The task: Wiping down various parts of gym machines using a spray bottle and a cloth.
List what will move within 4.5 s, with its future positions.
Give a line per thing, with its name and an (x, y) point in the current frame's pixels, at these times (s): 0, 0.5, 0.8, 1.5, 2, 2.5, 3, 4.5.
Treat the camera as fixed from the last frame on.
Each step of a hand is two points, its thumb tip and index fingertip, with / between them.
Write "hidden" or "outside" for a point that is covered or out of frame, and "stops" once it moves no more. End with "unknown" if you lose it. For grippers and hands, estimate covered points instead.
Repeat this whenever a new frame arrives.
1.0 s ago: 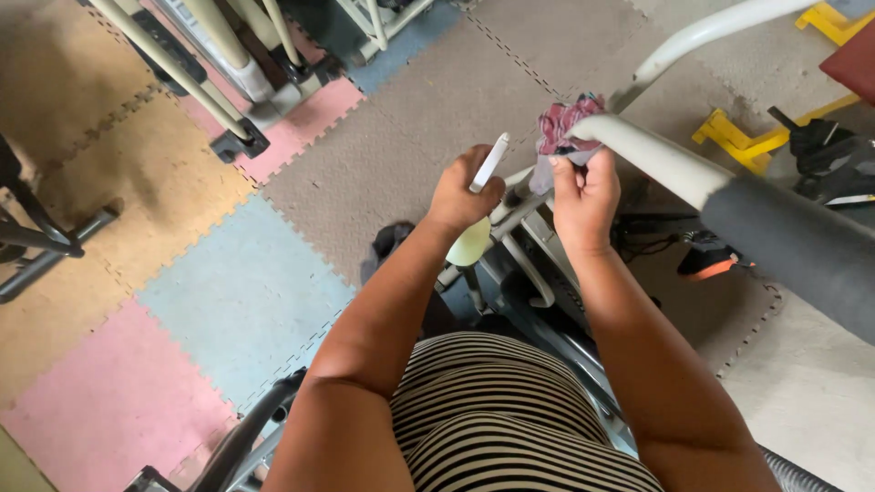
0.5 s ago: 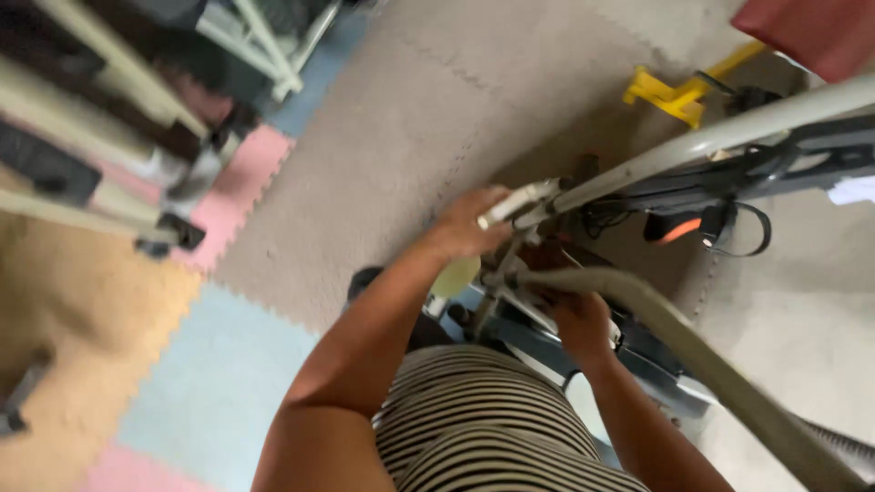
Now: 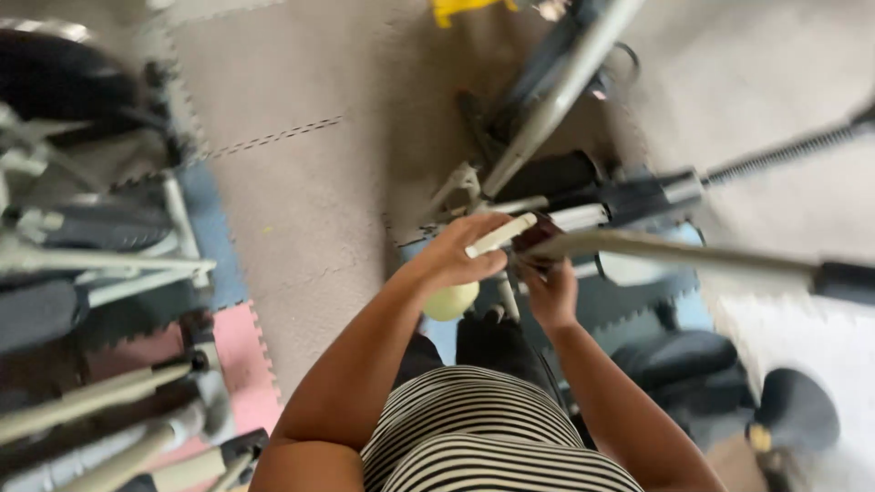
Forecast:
pale yellow spray bottle with white trigger: (462, 273) (458, 283) (468, 301) (515, 150) (524, 140) (520, 145) (526, 144) (583, 162)
maroon and gray cloth: (539, 241) (572, 260) (797, 354) (714, 208) (649, 206) (659, 206) (587, 237) outside
left hand: (502, 257)/(519, 226) (495, 273)/(516, 241) (505, 285)/(525, 252) (550, 158)/(589, 145) (565, 142)/(603, 140) (576, 154)/(608, 153) (583, 161)/(624, 160) (651, 188)/(693, 200)
right hand: (524, 263)/(536, 236) (573, 268)/(574, 252) (737, 340)/(797, 330) (637, 206)/(688, 187) (609, 212)/(657, 180) (623, 211)/(679, 190) (556, 237)/(596, 218) (853, 212)/outside

